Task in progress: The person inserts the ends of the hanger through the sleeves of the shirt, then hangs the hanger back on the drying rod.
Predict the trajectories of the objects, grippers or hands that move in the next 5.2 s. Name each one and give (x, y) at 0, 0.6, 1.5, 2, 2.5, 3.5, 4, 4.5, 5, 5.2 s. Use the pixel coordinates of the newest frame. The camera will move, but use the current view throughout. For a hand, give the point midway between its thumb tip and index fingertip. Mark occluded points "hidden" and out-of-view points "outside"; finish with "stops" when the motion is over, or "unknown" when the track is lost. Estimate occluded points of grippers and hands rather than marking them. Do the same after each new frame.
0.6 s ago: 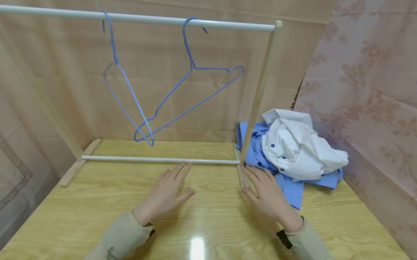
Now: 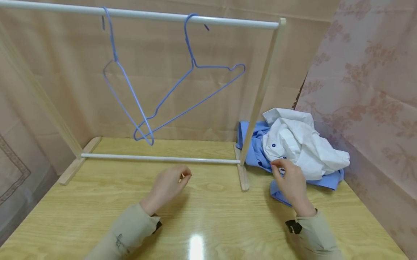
white button-up shirt: (300, 146) (300, 146) (294, 145) (291, 146) (279, 156) (254, 175) (236, 174) (227, 175) (228, 185) (228, 187)
left hand: (191, 177) (202, 170) (218, 171) (224, 173) (232, 168) (228, 159) (214, 150) (205, 146) (205, 149) (206, 150)
right hand: (273, 164) (299, 151) (308, 151) (310, 143) (293, 154) (259, 165) (244, 164) (236, 173) (246, 176) (249, 181)

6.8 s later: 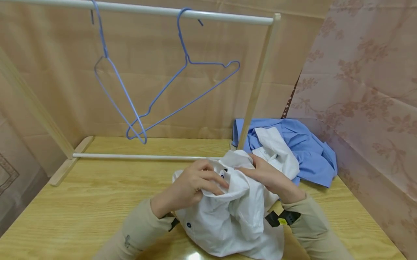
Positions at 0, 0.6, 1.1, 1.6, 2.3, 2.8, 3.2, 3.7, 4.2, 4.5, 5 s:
white button-up shirt: (229, 206) (230, 200) (229, 201) (227, 205) (228, 207) (229, 203) (225, 197) (216, 200) (221, 199) (222, 198) (219, 198)
left hand: (211, 187) (214, 182) (195, 152) (213, 163) (219, 176) (200, 159) (186, 154) (168, 157) (182, 153) (189, 154) (184, 150)
right hand: (236, 162) (244, 144) (245, 144) (240, 155) (246, 154) (253, 149) (256, 148) (250, 155) (262, 145) (259, 152) (251, 145)

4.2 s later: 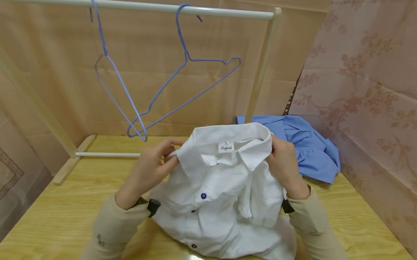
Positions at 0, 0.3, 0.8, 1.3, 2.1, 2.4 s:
white button-up shirt: (222, 196) (223, 196) (219, 195) (214, 199) (213, 204) (211, 203)
right hand: (263, 143) (260, 150) (252, 143) (241, 149) (208, 87) (197, 79)

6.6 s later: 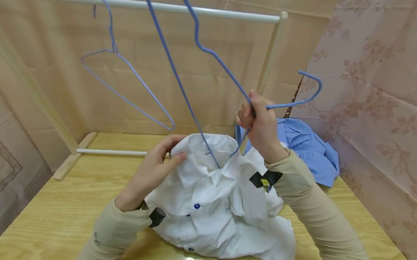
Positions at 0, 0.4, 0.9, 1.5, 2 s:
blue wire hanger: (222, 97) (212, 129) (218, 130) (219, 143) (229, 143)
left hand: (189, 146) (169, 133) (157, 129) (150, 129) (141, 127)
right hand: (251, 105) (231, 121) (235, 108) (233, 134) (244, 141)

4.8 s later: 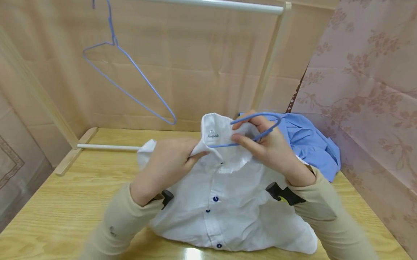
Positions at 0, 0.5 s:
blue wire hanger: (236, 145) (227, 133)
left hand: (202, 157) (190, 145)
right hand: (234, 134) (250, 125)

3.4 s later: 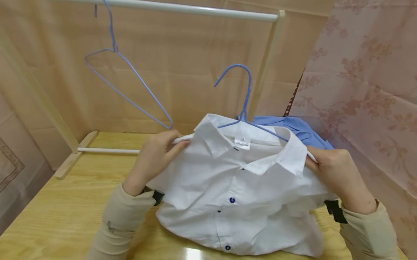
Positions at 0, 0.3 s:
right hand: (303, 161) (312, 159)

